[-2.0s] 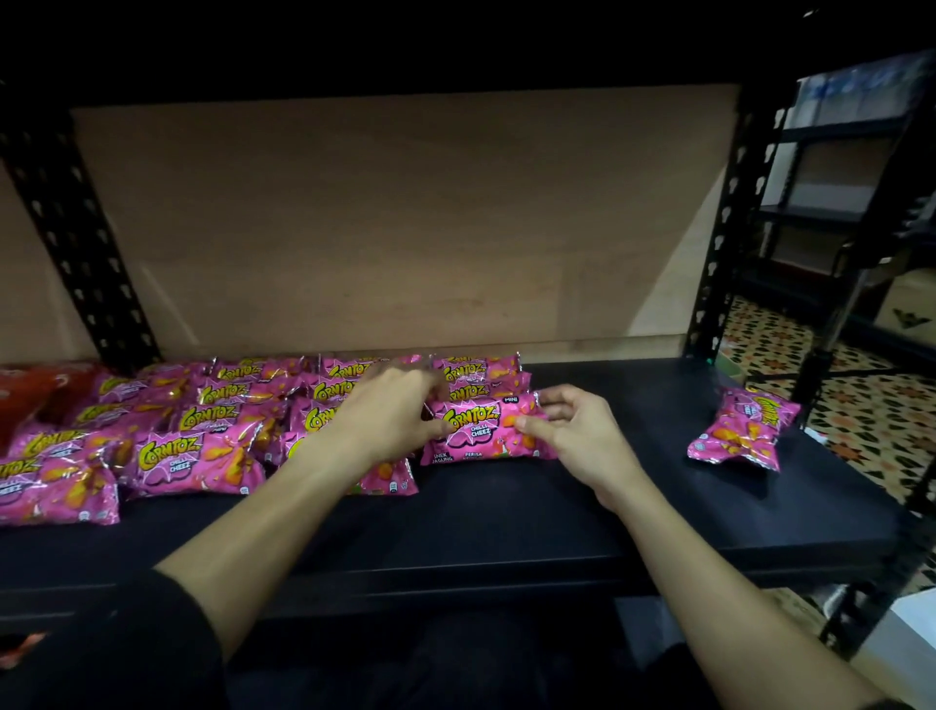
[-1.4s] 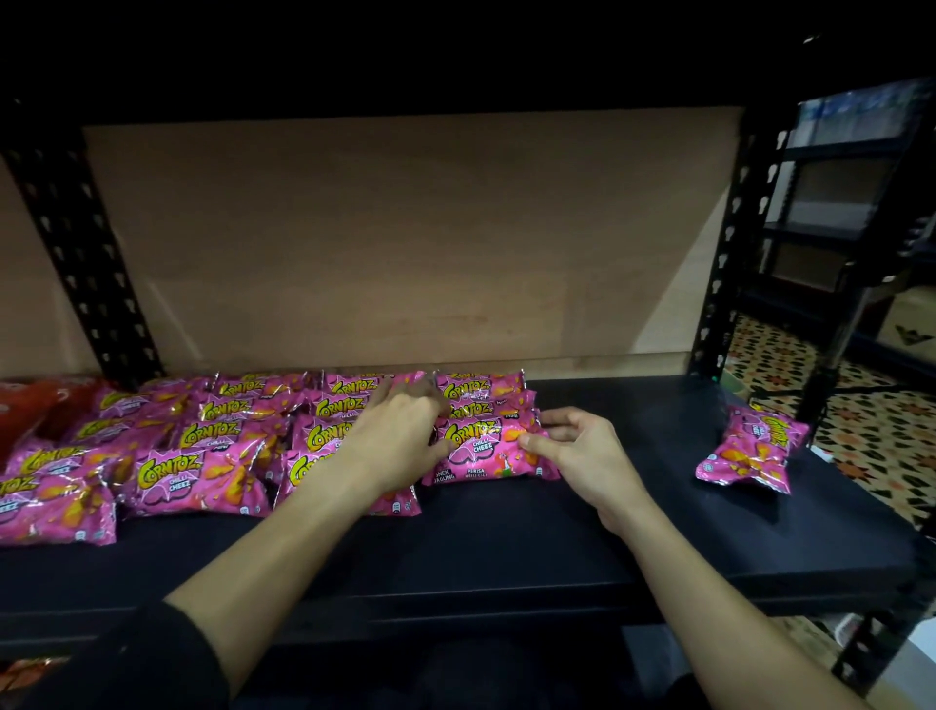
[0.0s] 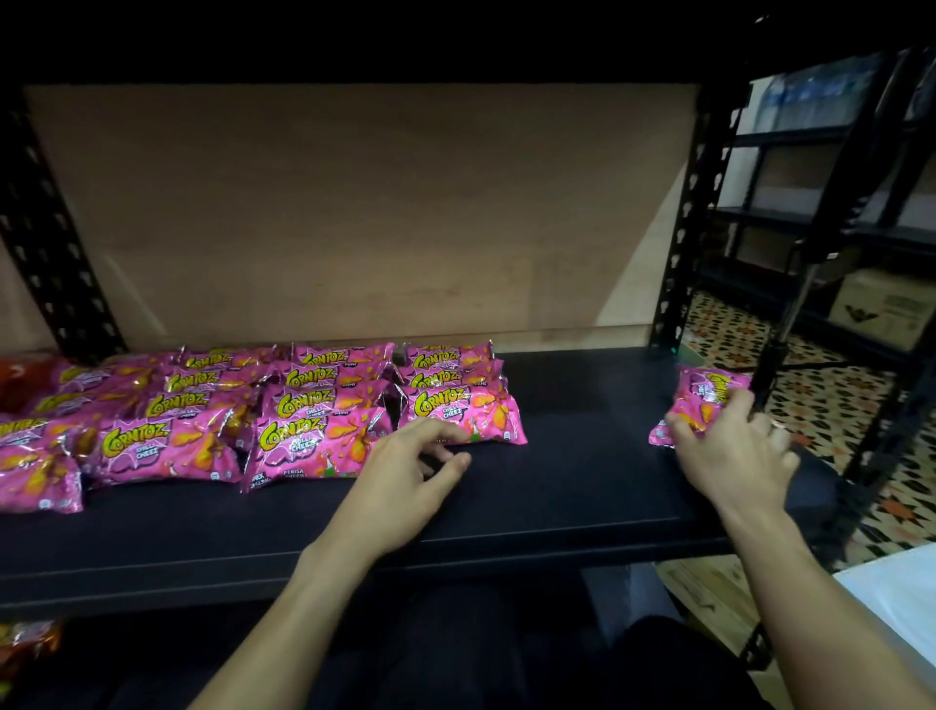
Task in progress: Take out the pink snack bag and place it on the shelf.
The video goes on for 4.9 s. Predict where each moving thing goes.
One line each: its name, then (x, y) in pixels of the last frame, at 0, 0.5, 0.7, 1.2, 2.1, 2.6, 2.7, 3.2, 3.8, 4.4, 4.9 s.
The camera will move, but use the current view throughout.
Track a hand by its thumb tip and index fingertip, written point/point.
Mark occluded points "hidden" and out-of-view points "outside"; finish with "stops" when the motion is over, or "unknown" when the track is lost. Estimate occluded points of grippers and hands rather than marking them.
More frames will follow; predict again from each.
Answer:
pink snack bag: (702, 403) (568, 380) (499, 406) (474, 428) (464, 434) (462, 432) (457, 439) stops
left hand: (465, 458)/(473, 443) (468, 417)/(470, 379) (464, 397)/(448, 326) (443, 450)/(438, 384) (431, 459)/(422, 379) (440, 443)/(430, 384) (456, 443)/(449, 395) (750, 665)/(753, 621) outside outside outside
right hand: (671, 419)/(736, 409) (571, 413)/(611, 345) (521, 436)/(528, 379) (507, 455)/(498, 399) (496, 445)/(501, 407) (512, 435)/(519, 408) (531, 442)/(536, 417) (813, 641)/(806, 597) outside outside outside

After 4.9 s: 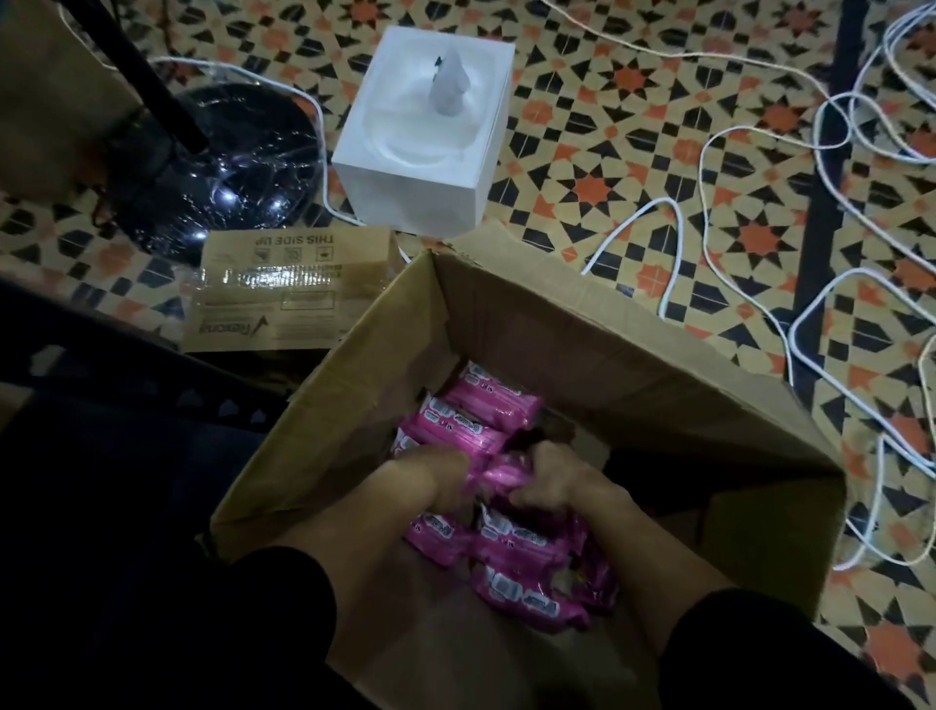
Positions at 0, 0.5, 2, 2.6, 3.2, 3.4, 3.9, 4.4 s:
pink snack bag: (439, 536) (449, 550) (450, 447) (381, 520) hidden hidden hidden hidden
pink snack bag: (455, 427) (455, 427) (464, 426) (379, 318) hidden hidden hidden hidden
pink snack bag: (509, 476) (518, 484) (512, 466) (502, 455) hidden hidden hidden hidden
pink snack bag: (555, 482) (557, 527) (536, 510) (530, 555) hidden hidden hidden hidden
left hand: (458, 498)/(454, 493) (453, 552)/(475, 504) (455, 474)/(431, 459) (420, 465)/(384, 479) unknown
right hand: (507, 500)/(523, 476) (520, 505)/(529, 471) (504, 483)/(513, 458) (480, 438)/(481, 424) unknown

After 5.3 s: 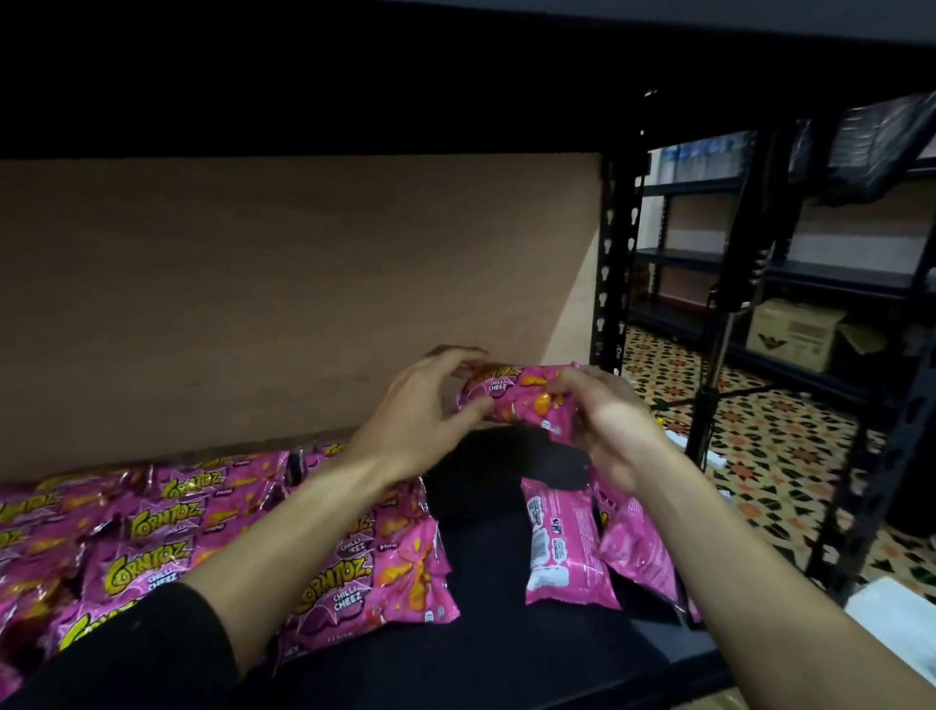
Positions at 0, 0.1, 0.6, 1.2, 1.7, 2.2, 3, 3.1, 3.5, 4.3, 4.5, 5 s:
pink snack bag: (519, 397) (516, 402) (497, 439) (527, 437) (492, 437) (507, 441) (450, 458) stops
pink snack bag: (565, 545) (565, 545) (565, 545) (565, 545) (565, 545) (565, 545) (539, 445) (540, 441) (505, 427) (499, 417) (492, 433) (482, 455)
left hand: (489, 398)/(488, 354) (476, 382)/(477, 348) (473, 424)/(464, 417) (514, 446)/(511, 422) (498, 468)/(499, 444) (496, 444)/(495, 431) (473, 406)/(469, 396) (489, 406)/(478, 396) (482, 393)/(466, 383) (488, 430)/(473, 405) (477, 443)/(464, 417) (467, 464)/(452, 422)
right hand: (541, 392)/(539, 379) (547, 400)/(543, 387) (532, 419)/(548, 418) (545, 455)/(556, 454) (547, 467)/(562, 459) (522, 504)/(542, 480) (581, 405)/(551, 419) (584, 402)/(551, 412) (543, 397)/(553, 418) (527, 403)/(533, 382) (516, 422)/(527, 403) (507, 444)/(514, 426)

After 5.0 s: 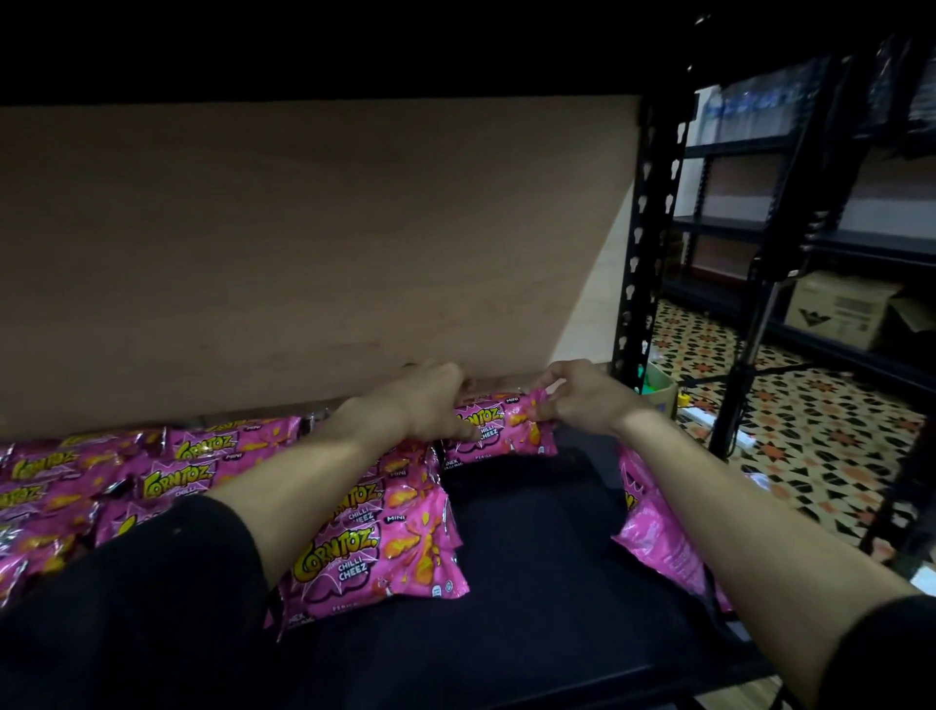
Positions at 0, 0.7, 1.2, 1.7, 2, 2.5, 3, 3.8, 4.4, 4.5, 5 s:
pink snack bag: (497, 427) (508, 438) (526, 484) stops
pink snack bag: (658, 530) (658, 530) (658, 530) (625, 500) (618, 476) (559, 464) (522, 456) (516, 471) (522, 481) (521, 483) (527, 489)
left hand: (481, 436)/(467, 392) (485, 427)/(472, 389) (535, 437)/(521, 416) (542, 519)/(532, 491) (543, 465)/(514, 416) (527, 428)/(507, 427) (499, 440)/(475, 434) (483, 440)/(468, 429) (485, 436)/(474, 424) (485, 437)/(473, 426) (488, 423)/(481, 413)
right hand: (524, 417)/(533, 398) (540, 413)/(556, 396) (605, 465)/(630, 432) (620, 530)/(623, 470) (664, 462)/(649, 436) (600, 440)/(590, 436) (556, 436)/(555, 426) (548, 433)/(547, 431) (555, 445)/(562, 431) (556, 447)/(563, 433) (570, 432)/(584, 421)

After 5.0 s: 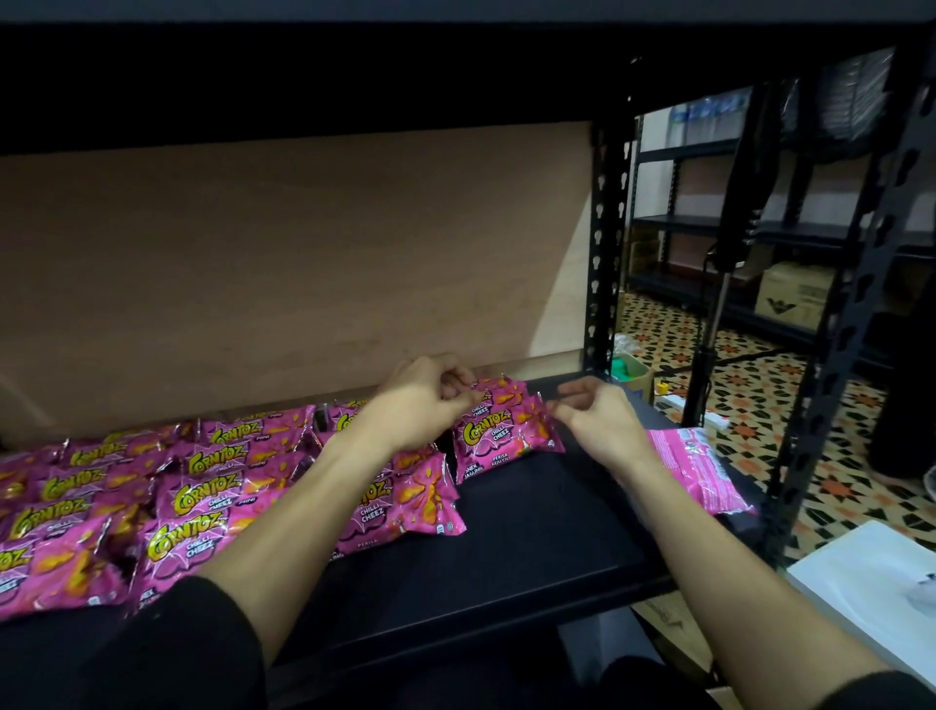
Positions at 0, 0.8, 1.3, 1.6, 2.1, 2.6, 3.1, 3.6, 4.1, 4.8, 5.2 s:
pink snack bag: (699, 468) (664, 485) (624, 461) (578, 476) (529, 450) (517, 457) stops
left hand: (476, 396)/(470, 389) (556, 498)/(555, 478) (548, 472)/(536, 439) (543, 451)/(528, 394) (501, 433)/(487, 412) (485, 444)/(474, 417) (481, 444)/(471, 417) (490, 442)/(480, 417) (692, 631)/(691, 609) outside outside
right hand: (545, 403)/(556, 394) (631, 507)/(657, 451) (658, 437)/(642, 444) (608, 417)/(592, 444) (554, 441)/(553, 429) (539, 446)/(553, 442) (543, 448)/(556, 436) (558, 447)/(569, 435) (736, 623)/(732, 588) outside outside

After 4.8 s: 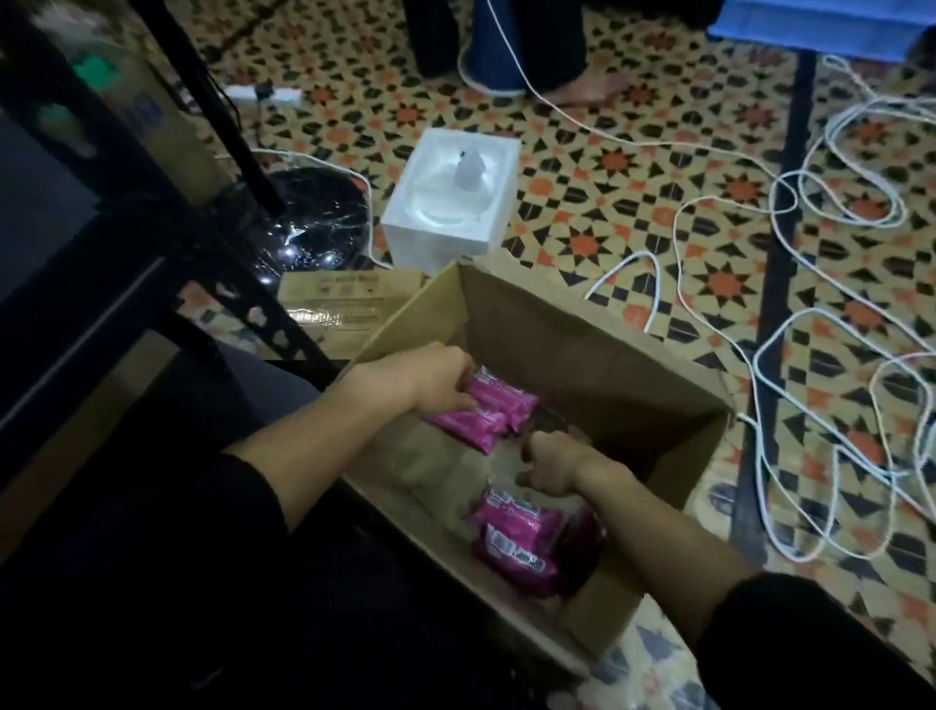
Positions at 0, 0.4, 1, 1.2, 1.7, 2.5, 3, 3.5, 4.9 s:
pink snack bag: (502, 397) (502, 397) (502, 397) (486, 390) (512, 397) (540, 402) (533, 367) (505, 269) hidden
pink snack bag: (519, 515) (497, 500) (510, 410) (495, 408) (525, 436) (551, 446) (543, 418) (535, 410) outside
pink snack bag: (471, 425) (481, 418) (475, 437) (455, 439) (462, 487) (486, 553) (461, 439) (389, 388) hidden
pink snack bag: (516, 559) (516, 559) (516, 559) (516, 559) (516, 559) (528, 569) (474, 421) (397, 325) hidden
left hand: (472, 399)/(457, 385) (474, 399)/(471, 392) (459, 425)/(473, 405) (444, 434)/(459, 413) (452, 495)/(458, 469) (521, 576)/(508, 543) (468, 461)/(459, 425) (393, 438)/(368, 355) unknown
right hand: (516, 476)/(523, 465) (502, 506)/(498, 481) (502, 423)/(518, 410) (484, 426)/(502, 398) (524, 444)/(527, 420) (546, 457)/(553, 420) (536, 441)/(555, 409) (500, 392)/(500, 354) outside

